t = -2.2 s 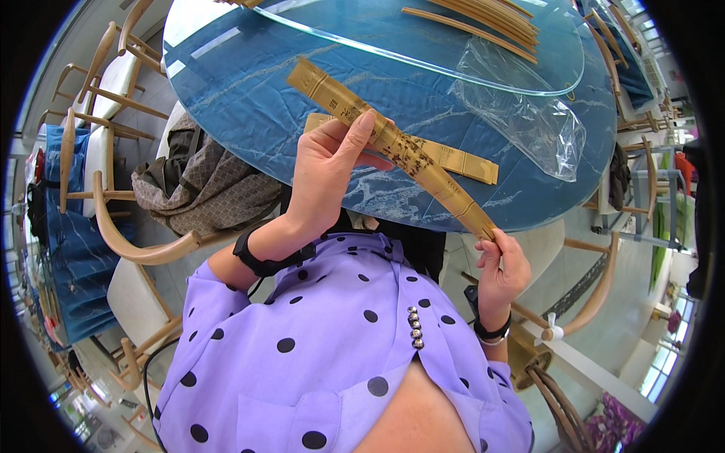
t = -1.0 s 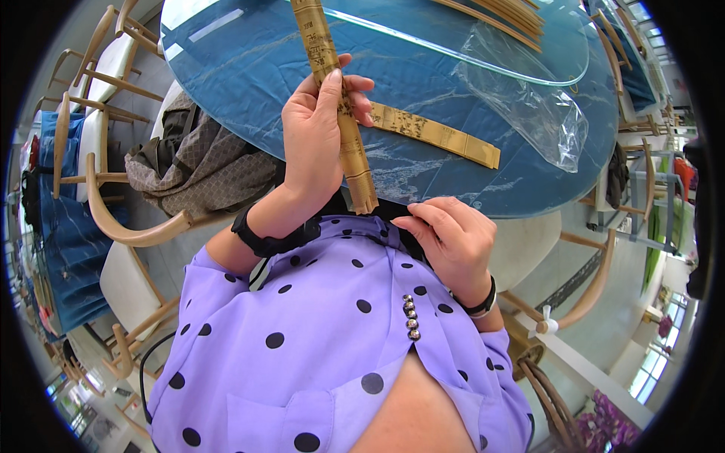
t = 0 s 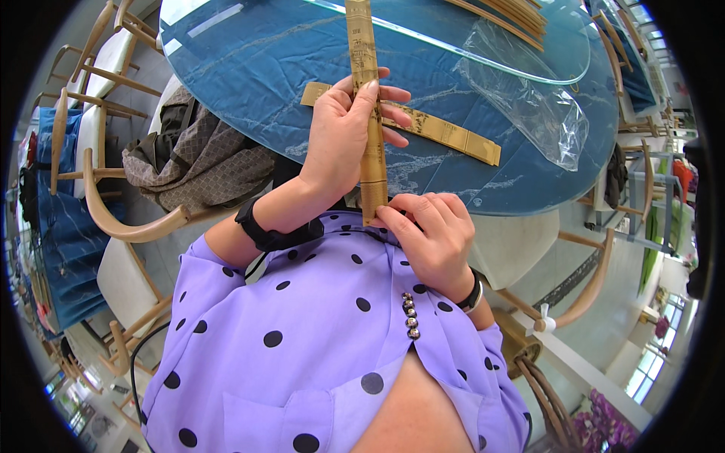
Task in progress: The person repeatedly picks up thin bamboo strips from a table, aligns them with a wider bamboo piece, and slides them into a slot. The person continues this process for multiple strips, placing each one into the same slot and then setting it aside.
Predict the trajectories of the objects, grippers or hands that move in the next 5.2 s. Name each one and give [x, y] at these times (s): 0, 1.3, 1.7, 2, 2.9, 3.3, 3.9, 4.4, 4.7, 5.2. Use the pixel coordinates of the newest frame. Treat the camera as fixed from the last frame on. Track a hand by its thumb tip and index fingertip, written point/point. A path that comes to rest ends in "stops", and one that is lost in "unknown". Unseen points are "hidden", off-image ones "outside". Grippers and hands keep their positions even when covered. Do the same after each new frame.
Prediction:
gold paper chopstick sleeve: [368, 110] outside stops
pair of bamboo chopsticks: [487, 16] [487, 16] [487, 16] [487, 16] [487, 9] [547, 3] [489, 22] [478, 13] [497, 22] [499, 37]
left hand: [375, 79]/[393, 72] outside outside outside [406, 21]/[404, 1] [472, 5]/[455, 8] [422, 5]/[409, 1] [365, 1]/outside [406, 31]/[406, 13] [411, 92]/[411, 87]
right hand: [388, 224]/[388, 208] [486, 171]/[497, 168] [499, 37]/[505, 32] [462, 15]/[470, 13] outside [584, 8]/[566, 4] [472, 27]/[476, 25] [475, 14]/[478, 14] [478, 26]/[479, 26] [475, 81]/[485, 91]

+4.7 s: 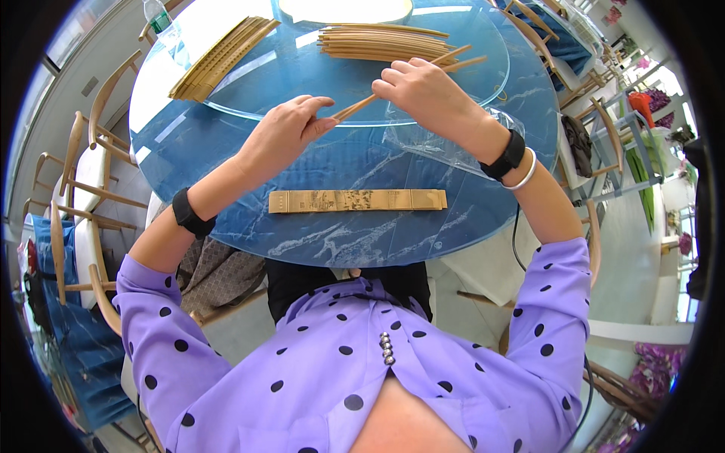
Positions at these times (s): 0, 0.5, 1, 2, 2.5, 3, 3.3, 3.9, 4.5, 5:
gold paper chopstick sleeve: [357, 200] [357, 200] [359, 197] [360, 198] [329, 225] [325, 223] [323, 207] [328, 201] [321, 207] [324, 218]
pair of bamboo chopsticks: [402, 83] [404, 102] [445, 120] [456, 198] [443, 214] [429, 221] [427, 220] [431, 218] [472, 216] [481, 222]
left hand: [332, 123]/[328, 105] [352, 175]/[351, 169] [360, 210]/[351, 197] [393, 223]/[408, 185] [389, 262]/[394, 222] [388, 268]/[400, 231] [386, 256]/[398, 227] [383, 245]/[400, 233] [384, 231]/[390, 215] [386, 235]/[388, 214]
right hand: [389, 92]/[390, 92] [397, 148]/[406, 155] [393, 135]/[419, 140] [429, 212]/[421, 215] [414, 243]/[400, 248] [400, 251]/[398, 252] [403, 244]/[403, 240] [404, 237]/[400, 227] [446, 225]/[470, 216] [450, 232]/[479, 214]

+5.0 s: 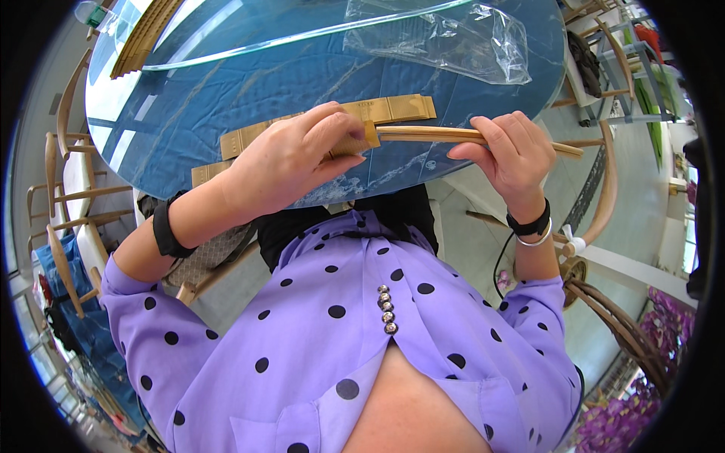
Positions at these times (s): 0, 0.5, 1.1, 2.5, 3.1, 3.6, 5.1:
gold paper chopstick sleeve: [281, 154] [283, 158] [282, 156] [281, 166] [278, 168] [268, 142] [233, 110]
pair of bamboo chopsticks: [481, 136] [472, 142] [464, 141] [447, 153] [454, 158] [442, 159] [377, 155]
left hand: [357, 162]/[354, 135] [359, 166]/[358, 136] [352, 168]/[373, 124] [348, 150]/[367, 140] [349, 145]/[363, 137] [351, 133]/[362, 115] [256, 114]/[269, 91]
right hand: [442, 150]/[477, 125] [432, 157]/[464, 133] [430, 158]/[453, 133] [409, 166]/[437, 153] [413, 162]/[435, 161] [391, 164]/[420, 163] [343, 159]/[353, 125]

